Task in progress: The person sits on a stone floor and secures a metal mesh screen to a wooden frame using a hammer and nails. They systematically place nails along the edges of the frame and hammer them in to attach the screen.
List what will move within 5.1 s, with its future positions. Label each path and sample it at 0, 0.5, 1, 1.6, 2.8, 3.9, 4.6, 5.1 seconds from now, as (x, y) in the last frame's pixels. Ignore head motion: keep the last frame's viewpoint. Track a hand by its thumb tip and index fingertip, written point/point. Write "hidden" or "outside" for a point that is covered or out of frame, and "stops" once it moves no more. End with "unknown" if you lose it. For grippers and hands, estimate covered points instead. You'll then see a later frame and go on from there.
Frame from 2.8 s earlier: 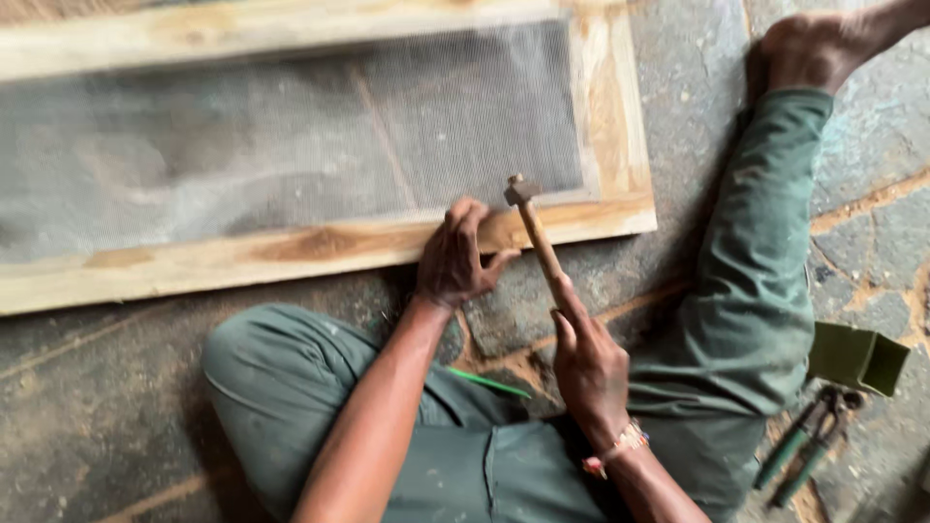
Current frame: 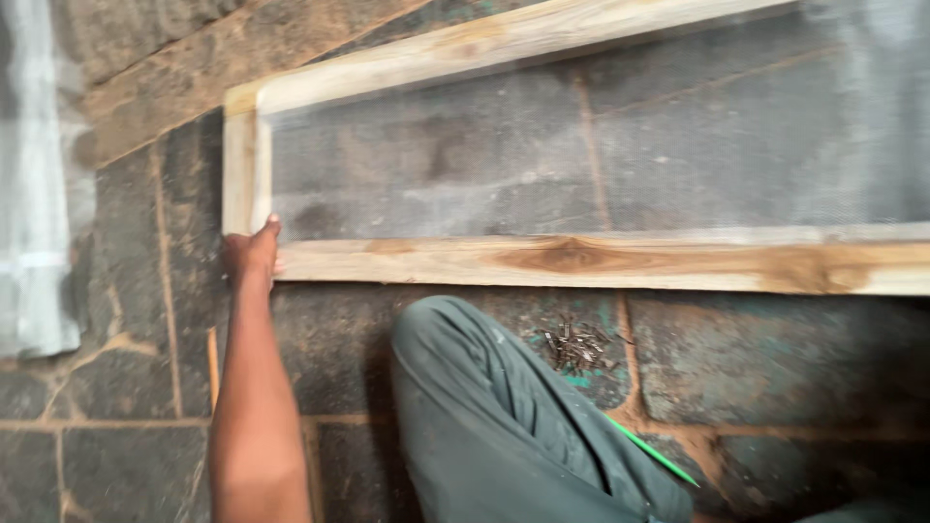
wooden-handled hammer: hidden hidden hidden (891, 182) (800, 185) (797, 171) stops
small metal nail: hidden hidden hidden hidden hidden (576, 300) (702, 229) (688, 229)
left hand: (281, 210)/(257, 228) (268, 201)/(267, 196) (241, 206)/(228, 207) (284, 240)/(270, 236) (584, 336)/(589, 324) (585, 308)/(584, 296) (689, 232)/(700, 223) (679, 231)/(681, 219)

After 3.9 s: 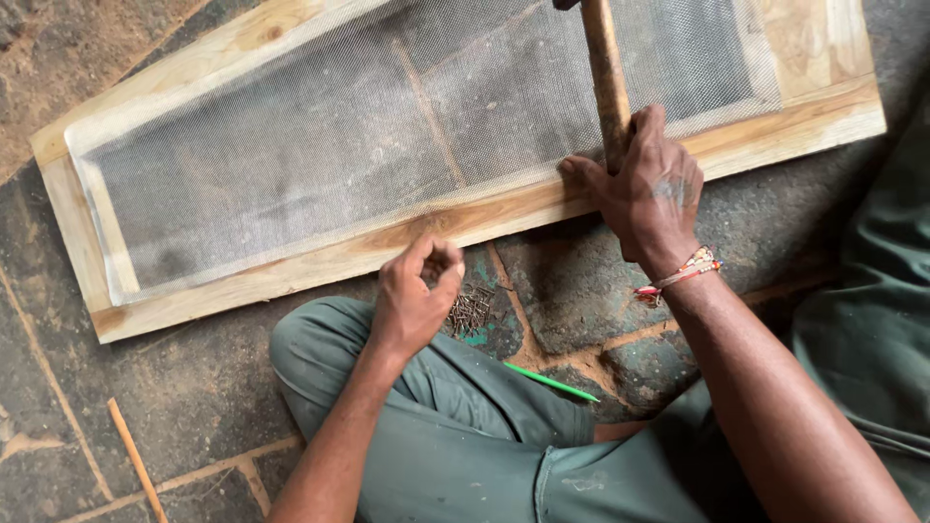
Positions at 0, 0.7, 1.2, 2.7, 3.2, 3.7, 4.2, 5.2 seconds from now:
wooden-handled hammer: (609, 84) (609, 86) (608, 86) (607, 227) (599, 227) (586, 230) (606, 227) (614, 229)
small metal nail: (448, 261) (544, 161) (535, 164) (546, 150) (543, 148) hidden hidden hidden
left hand: (458, 267)/(455, 256) (534, 167)/(541, 156) (528, 168)/(526, 156) (531, 162)/(541, 134) (530, 163)/(533, 129) (554, 229)/(514, 172) (551, 229)/(516, 183) (555, 229)/(504, 185)
right hand: (563, 166)/(631, 140) (564, 165)/(631, 138) (563, 164)/(629, 142) (613, 320)/(637, 254) (610, 315)/(622, 254) (605, 308)/(619, 252) stops

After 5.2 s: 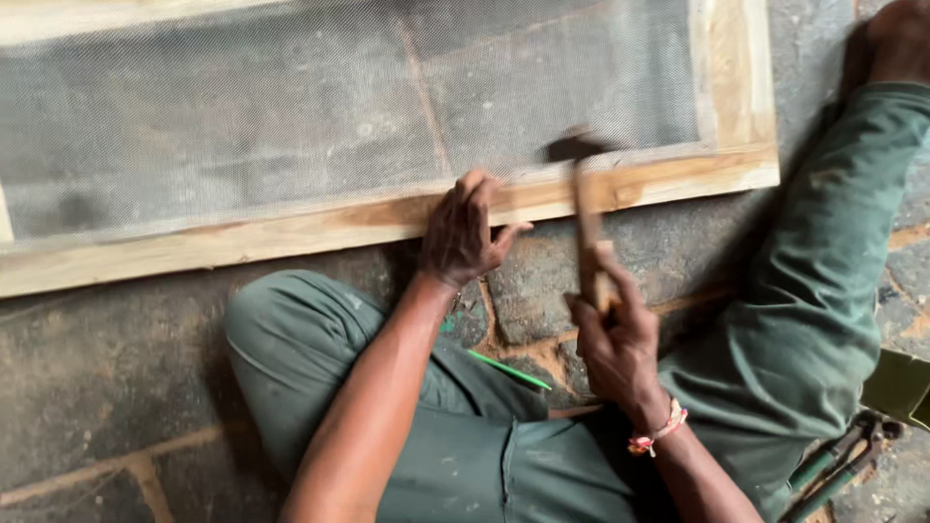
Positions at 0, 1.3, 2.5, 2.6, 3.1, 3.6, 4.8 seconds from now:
wooden-handled hammer: (587, 232) (654, 233) (622, 243) (621, 241) (610, 249) (594, 252) (534, 248)
small metal nail: hidden hidden hidden hidden (416, 268) (440, 180) (462, 175)
left hand: (528, 228)/(495, 179) (295, 144)/(258, 133) (383, 283)/(385, 287) (384, 282)/(386, 287) (405, 271)/(411, 259) (432, 191)/(436, 178) (450, 181)/(458, 175)
right hand: (573, 301)/(595, 251) (611, 286)/(645, 253) (585, 292)/(614, 256) (584, 293)/(613, 257) (577, 297)/(605, 256) (564, 307)/(595, 261) (539, 310)/(558, 264)

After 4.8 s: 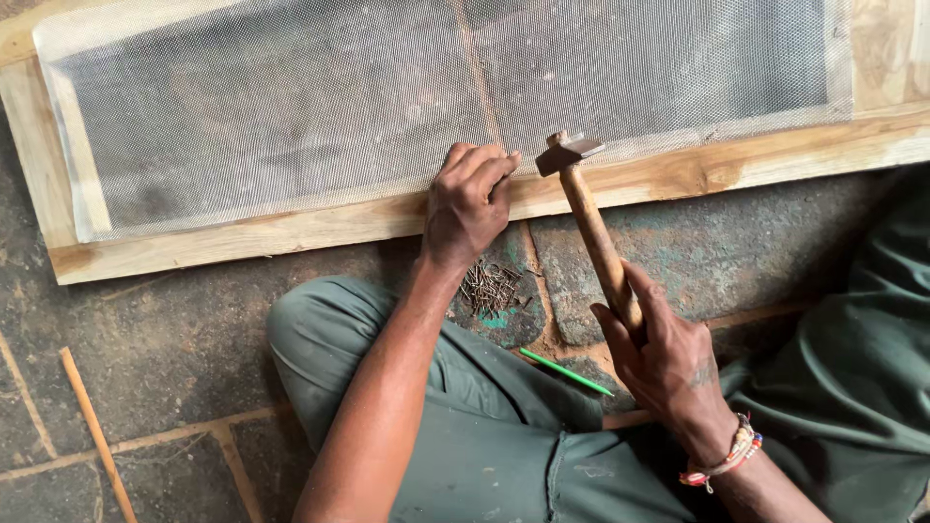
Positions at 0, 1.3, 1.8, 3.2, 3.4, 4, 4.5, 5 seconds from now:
wooden-handled hammer: (597, 244) (577, 231) (581, 219) (579, 231) (607, 235) (544, 226) (551, 234) (648, 326)
small metal nail: (517, 160) (512, 162) (512, 162) hidden hidden hidden hidden (571, 134)
left hand: (504, 167)/(512, 160) (505, 159)/(500, 127) (505, 161)/(488, 123) (473, 167)/(452, 129) (466, 160)/(445, 125) (453, 159)/(429, 129) (423, 136)/(411, 123) (147, 213)/(149, 220)
right hand: (600, 314)/(625, 264) (585, 307)/(606, 249) (586, 301)/(596, 246) (579, 302)/(604, 255) (579, 296)/(614, 253) (571, 300)/(568, 258) (580, 303)/(575, 260) (638, 391)/(667, 332)

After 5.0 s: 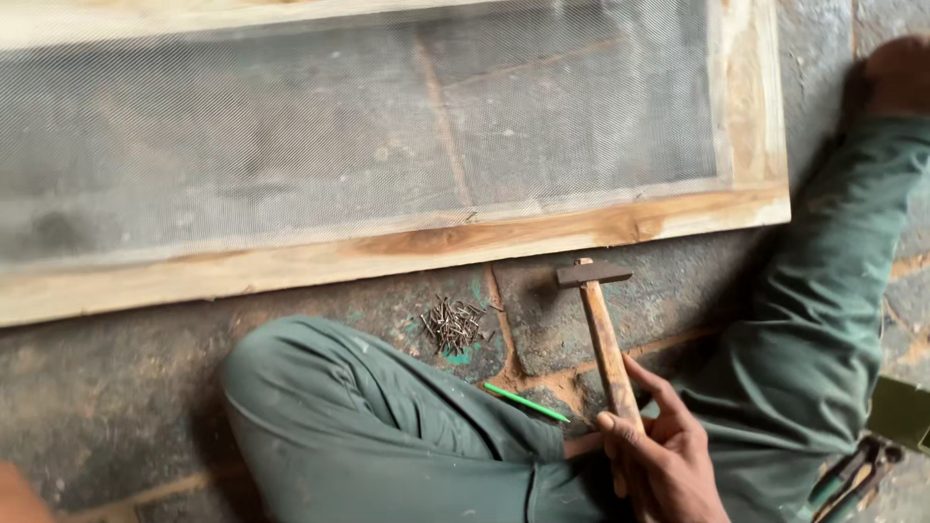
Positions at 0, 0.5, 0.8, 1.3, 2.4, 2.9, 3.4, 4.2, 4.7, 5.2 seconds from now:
wooden-handled hammer: (607, 356) (636, 336) (661, 317) (663, 328) stops
rectangular wooden frame: (429, 241) (446, 233) (488, 211) (502, 213) stops
small metal nail: hidden hidden hidden hidden (519, 351) (556, 346) (576, 330) (600, 311) stops
small metal nail: hidden hidden hidden hidden hidden hidden hidden (508, 313) (591, 283) (591, 283)
left hand: (21, 249)/(20, 257) outside (12, 328)/outside (480, 344)/(485, 328) (509, 343)/(507, 339) (544, 352)/(549, 337) (504, 301)/(507, 295) (500, 305)/(502, 303) (499, 288)/(500, 273) (487, 318)/(485, 310)
right hand: (606, 418)/(622, 360) (628, 383)/(644, 327) (646, 346)/(666, 299) (646, 356)/(665, 309) (641, 355)/(663, 307) stops

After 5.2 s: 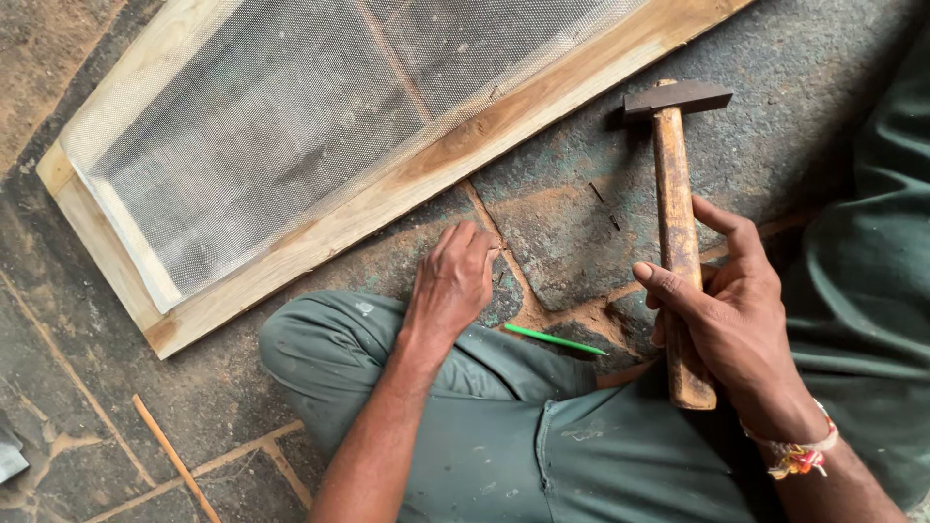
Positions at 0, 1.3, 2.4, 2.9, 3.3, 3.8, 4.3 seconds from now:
wooden-handled hammer: (677, 227) (677, 226) (681, 227) (685, 219) (624, 207) (498, 182) (476, 180)
left hand: (491, 253)/(488, 245) (456, 260)/(492, 244) (421, 131)/(413, 124) (416, 132)/(415, 124) (421, 130)/(419, 121) (419, 125)/(412, 125) (414, 132)/(394, 118)
right hand: (641, 272)/(685, 204) (640, 275)/(686, 207) (644, 271)/(695, 202) (650, 270)/(705, 197) (609, 297)/(649, 213) (530, 274)/(531, 201) (510, 259)/(499, 199)

